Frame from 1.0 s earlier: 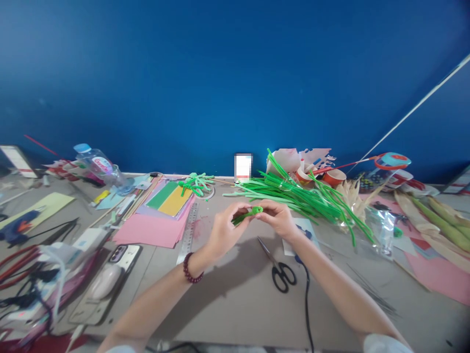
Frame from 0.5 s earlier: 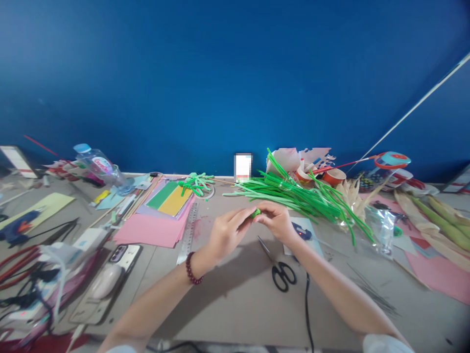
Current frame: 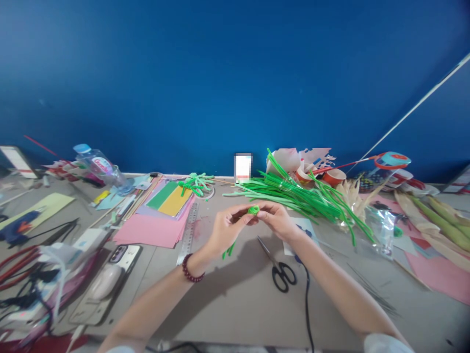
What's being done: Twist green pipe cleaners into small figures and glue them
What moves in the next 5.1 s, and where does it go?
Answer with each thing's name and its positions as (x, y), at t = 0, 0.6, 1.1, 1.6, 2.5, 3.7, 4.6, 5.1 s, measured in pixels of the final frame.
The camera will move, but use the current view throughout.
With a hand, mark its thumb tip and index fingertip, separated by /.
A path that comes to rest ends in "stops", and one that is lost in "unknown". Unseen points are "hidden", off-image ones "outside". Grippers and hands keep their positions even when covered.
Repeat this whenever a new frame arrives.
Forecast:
knotted green pipe cleaner bundle: (239, 231) (236, 233) (235, 231) (236, 232) (231, 225) (231, 225) (232, 221) (227, 218)
single green pipe cleaner: (283, 173) (283, 173) (283, 173) (283, 173) (285, 175) (285, 180) (290, 195) (277, 261)
left hand: (253, 216)/(256, 207) (251, 211)/(253, 210) (247, 207)/(248, 211) (250, 212)/(249, 213) (240, 202)/(242, 207) (240, 201)/(241, 206) (238, 199)/(238, 199) (233, 194)/(234, 198)
right hand: (257, 214)/(253, 212) (252, 213)/(251, 216) (256, 207)/(253, 205) (252, 214)/(250, 207) (278, 164)/(276, 169) (282, 176)/(278, 177) (278, 195)/(274, 197) (261, 257)/(252, 258)

